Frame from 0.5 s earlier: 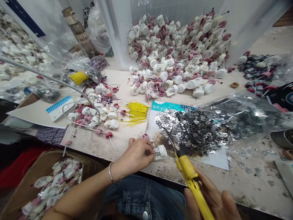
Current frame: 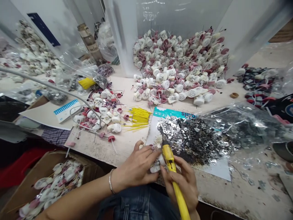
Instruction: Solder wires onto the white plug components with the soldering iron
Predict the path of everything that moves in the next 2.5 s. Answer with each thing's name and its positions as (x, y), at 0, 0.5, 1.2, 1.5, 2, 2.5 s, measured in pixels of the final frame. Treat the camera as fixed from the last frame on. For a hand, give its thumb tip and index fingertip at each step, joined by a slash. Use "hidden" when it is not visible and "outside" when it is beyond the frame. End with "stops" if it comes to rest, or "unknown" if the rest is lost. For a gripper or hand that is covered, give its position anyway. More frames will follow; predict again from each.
yellow soldering iron: (172, 171) (181, 164) (185, 166) (175, 166) (176, 171) (162, 171)
white plug component with wires: hidden hidden (145, 103) (158, 159) (160, 159) (152, 165)
left hand: (159, 172)/(164, 154) (96, 167)/(96, 158) (142, 101)/(140, 101) (154, 161)/(150, 157) (148, 165)/(152, 167) (151, 154)/(150, 161)
right hand: (166, 168)/(165, 173) (172, 163)/(174, 172) (178, 168)/(182, 181) (161, 164)/(169, 172) (168, 166)/(168, 170) (154, 169)/(155, 173)

